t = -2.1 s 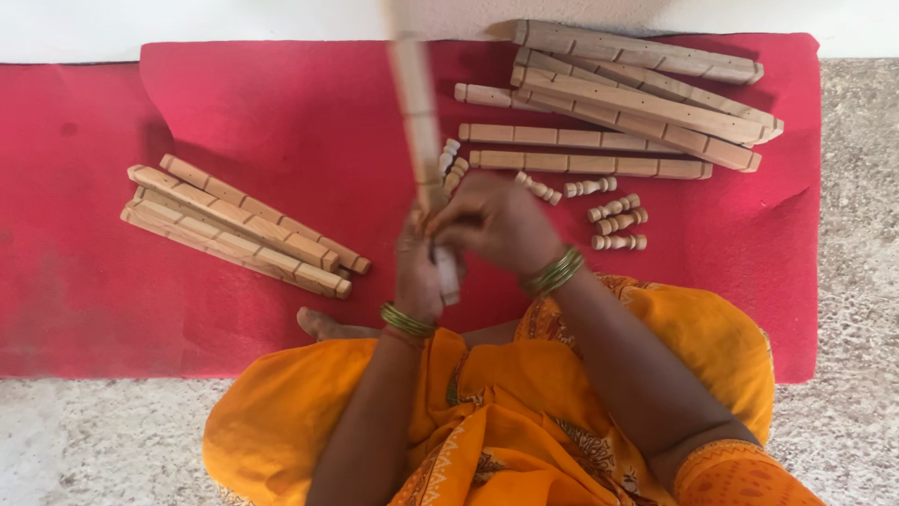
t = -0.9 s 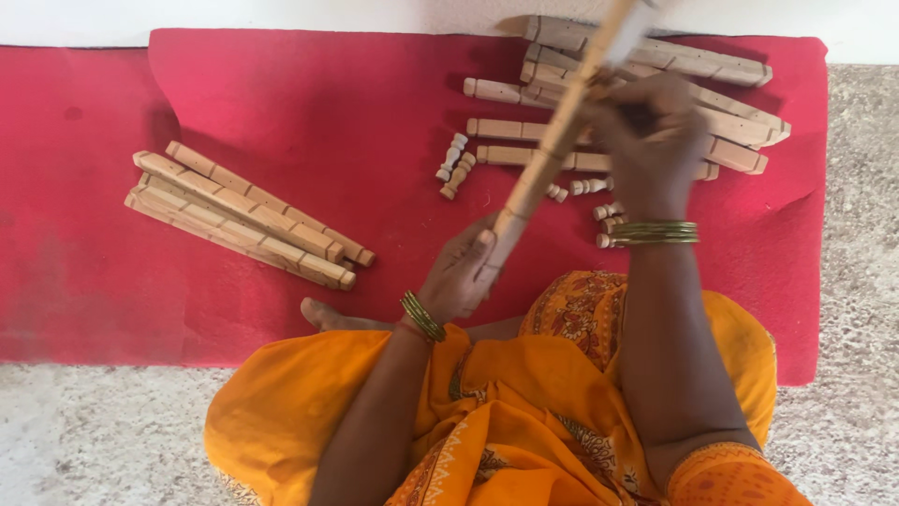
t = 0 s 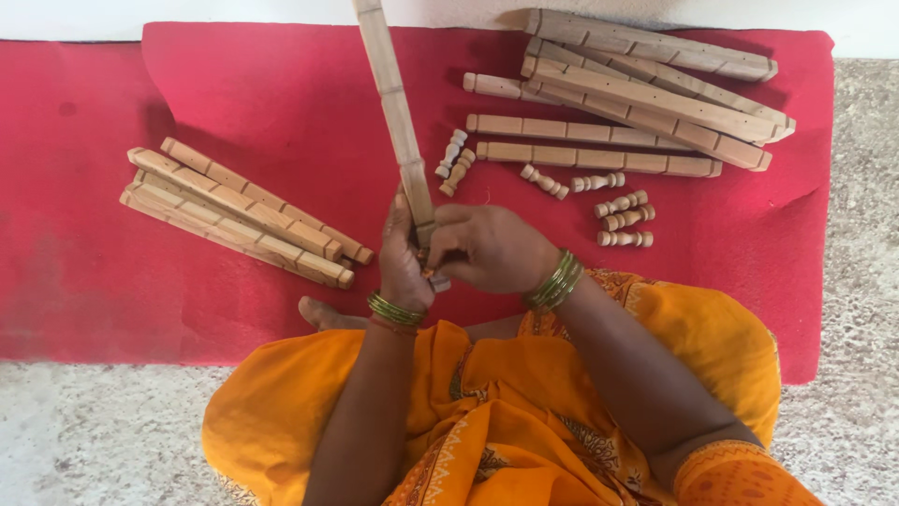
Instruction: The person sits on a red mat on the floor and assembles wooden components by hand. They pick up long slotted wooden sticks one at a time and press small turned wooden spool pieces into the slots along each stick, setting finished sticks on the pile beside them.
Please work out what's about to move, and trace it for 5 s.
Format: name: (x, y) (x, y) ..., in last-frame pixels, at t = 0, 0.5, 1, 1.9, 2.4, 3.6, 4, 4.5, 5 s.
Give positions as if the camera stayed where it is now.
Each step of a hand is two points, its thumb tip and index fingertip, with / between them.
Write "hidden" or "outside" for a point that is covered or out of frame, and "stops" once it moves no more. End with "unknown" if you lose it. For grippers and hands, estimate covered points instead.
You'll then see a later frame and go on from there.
long grooved wooden stick: (399, 126) (411, 127) (616, 143) (469, 116) (625, 158) (420, 135) (557, 138) (485, 142) (430, 151)
small orange patterned rag: (427, 264) (426, 254) (752, 28) (454, 211) (799, 25) (441, 271) (605, 87) (470, 171) (459, 201)
left hand: (394, 199)/(430, 191) (402, 203)/(434, 189) (501, 245)/(522, 224) (482, 225)/(457, 177) (510, 270)/(522, 211) (411, 204)/(419, 168) (493, 233)/(509, 204) (449, 216)/(465, 181) (449, 214)/(433, 169)
right hand: (439, 268)/(443, 261) (435, 265)/(437, 259) (738, 38)/(749, 53) (459, 210)/(461, 208) (779, 43)/(785, 54) (449, 271)/(449, 263) (617, 77)/(625, 84) (482, 180)/(485, 181) (476, 212)/(479, 200)

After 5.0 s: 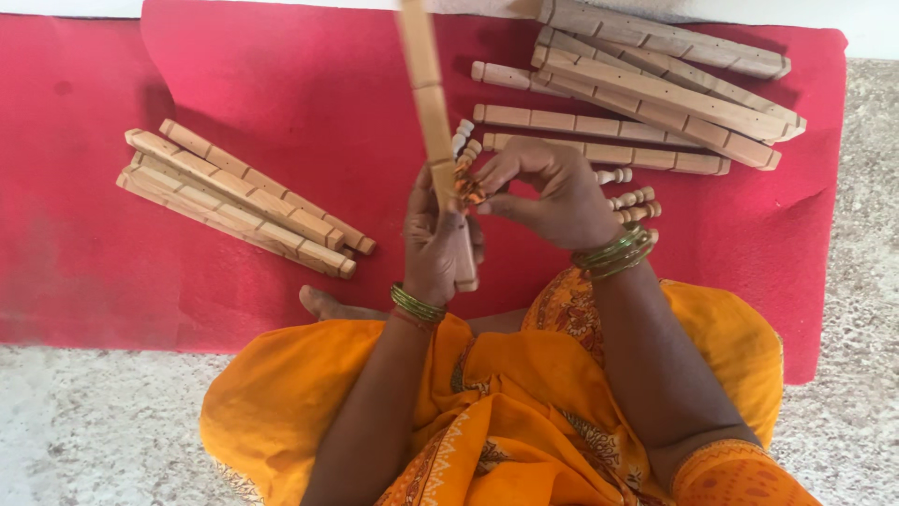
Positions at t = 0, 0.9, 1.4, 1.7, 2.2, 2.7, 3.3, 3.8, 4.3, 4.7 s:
long grooved wooden stick: (438, 141) (574, 134) (335, 152) (372, 233) (380, 238) (355, 218) (359, 210) (372, 215) stops
small orange patterned rag: (468, 193) (622, 87) (480, 181) (463, 189) (455, 192) (471, 190) (478, 180) (485, 182) (489, 182) (454, 184)
left hand: (456, 205)/(440, 159) (528, 261)/(517, 193) (415, 229)/(417, 171) (446, 218)/(436, 191) (404, 206)/(392, 179) (237, 227)/(315, 164) (265, 201)/(323, 163) (293, 204)/(350, 171) (303, 209)/(360, 178) (305, 209)/(358, 176)
right hand: (484, 204)/(489, 192) (649, 69)/(645, 78) (501, 184)/(503, 176) (481, 191)/(482, 185) (477, 196)/(474, 190) (475, 197)/(473, 190) (486, 197)/(481, 189) (501, 186)/(496, 180) (500, 190)/(494, 182) (470, 194)/(464, 185)

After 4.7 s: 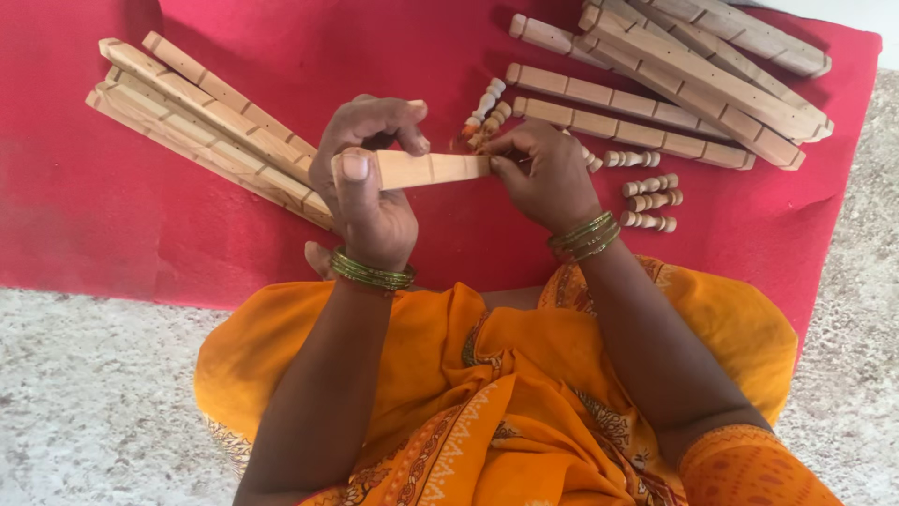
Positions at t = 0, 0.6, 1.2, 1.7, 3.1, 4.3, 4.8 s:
long grooved wooden stick: (421, 169) (422, 166) (421, 166) (428, 167) (443, 160) (468, 202) (443, 180)
small orange patterned rag: (485, 148) (492, 146) (497, 157) (496, 139) (518, 132) (501, 166) (520, 135)
left hand: (355, 150)/(410, 120) (346, 144)/(405, 120) (346, 144)/(405, 117) (346, 145)/(403, 117) (493, 151)/(488, 106) (540, 193)/(506, 101) (507, 156)/(496, 151)
right hand: (500, 160)/(494, 150) (504, 165)/(504, 158) (505, 168)/(507, 159) (515, 160)/(510, 148) (545, 152)/(547, 121) (514, 165)/(510, 161) (541, 128)/(552, 119)

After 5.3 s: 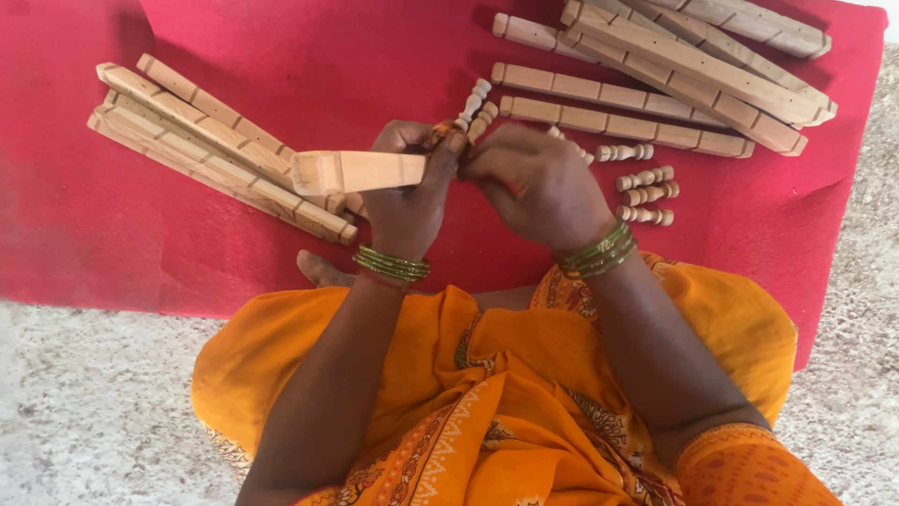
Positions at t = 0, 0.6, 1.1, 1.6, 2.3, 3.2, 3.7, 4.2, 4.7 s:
long grooved wooden stick: (386, 170) (403, 173) (412, 176) (409, 173) (407, 174) (417, 180) (413, 179) (418, 189) (423, 185)
small orange patterned rag: (447, 138) (489, 151) (488, 157) (483, 149) (504, 148) (513, 133) (478, 150) (474, 163) (495, 145)
left hand: (455, 141)/(442, 141) (473, 150)/(462, 127) (480, 159)/(471, 146) (483, 163)/(460, 133) (469, 151)/(458, 149) (476, 152)/(463, 147) (468, 155)/(460, 124) (472, 161)/(469, 133) (478, 159)/(466, 153)
right hand: (473, 168)/(473, 174) (517, 149)/(512, 157) (529, 153)/(527, 85) (500, 147)/(492, 132) (505, 146)/(501, 139) (553, 97)/(558, 91) (494, 149)/(486, 128) (484, 163)/(487, 153) (488, 151)/(502, 128)

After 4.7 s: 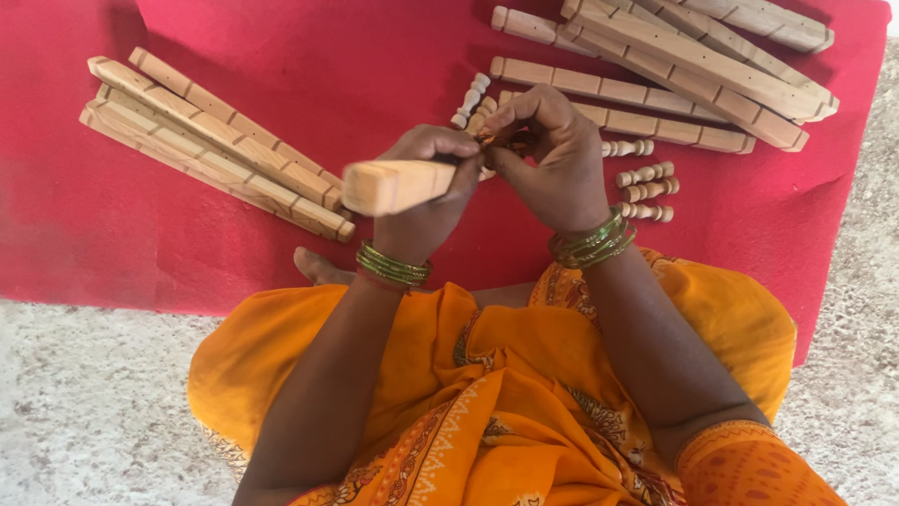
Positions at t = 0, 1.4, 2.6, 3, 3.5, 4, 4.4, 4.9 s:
long grooved wooden stick: (421, 181) (402, 162) (342, 180) (419, 103) (98, 100) (158, 168) (184, 175) (191, 184)
small orange patterned rag: (494, 141) (476, 140) (457, 169) (499, 189) hidden hidden hidden hidden
left hand: (477, 155)/(464, 149) (464, 152)/(453, 139) (306, 130)/(328, 103) (460, 121)/(453, 98) (164, 105)/(110, 96) (207, 160)/(138, 158) (225, 159)/(177, 181) (222, 173)/(125, 163)
right hand: (487, 147)/(501, 124) (480, 149)/(483, 128) (464, 165)/(456, 159) (499, 184)/(494, 173) (619, 135)/(634, 95) (600, 162)/(629, 82) (607, 161)/(643, 79) (584, 174)/(603, 92)

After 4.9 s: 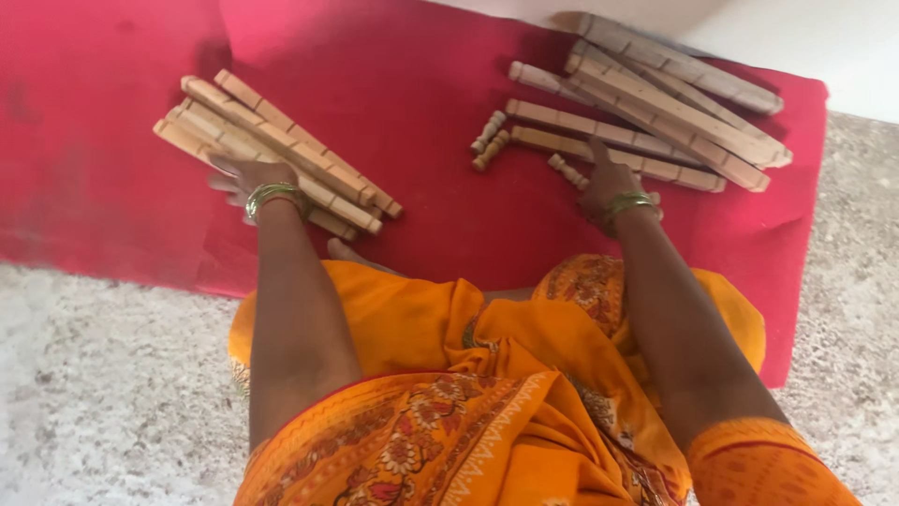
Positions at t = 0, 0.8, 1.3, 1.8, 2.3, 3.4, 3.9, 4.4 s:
long grooved wooden stick: (618, 159) (605, 180) (605, 180) (614, 182) (522, 138) (545, 211) (506, 210) (503, 199)
whitish turned wooden spool: (487, 131) (487, 131) (487, 131) (487, 131) (487, 131) (605, 183) (590, 156) (590, 156)
small turned wooden spool: (567, 170) (567, 170) (567, 170) (567, 170) (567, 170) (630, 199) (618, 187) (618, 187)
pale turned wooden spool: (611, 187) (611, 187) (611, 187) (611, 187) (611, 187) (663, 213) (650, 197) (650, 197)
left hand: (271, 176)/(193, 159) (476, 219)/(463, 170) (491, 216)/(490, 176) (516, 189)/(513, 169) (430, 178)/(417, 142) (490, 246)/(490, 223) (462, 242)/(452, 220) (455, 233)/(441, 207)
right hand: (582, 201)/(598, 135) (597, 167)/(607, 146) (521, 247)/(512, 244) (519, 249)/(510, 249) (519, 251)/(506, 247) (547, 220)/(540, 185) (650, 250)/(641, 236) (635, 241)/(623, 236)

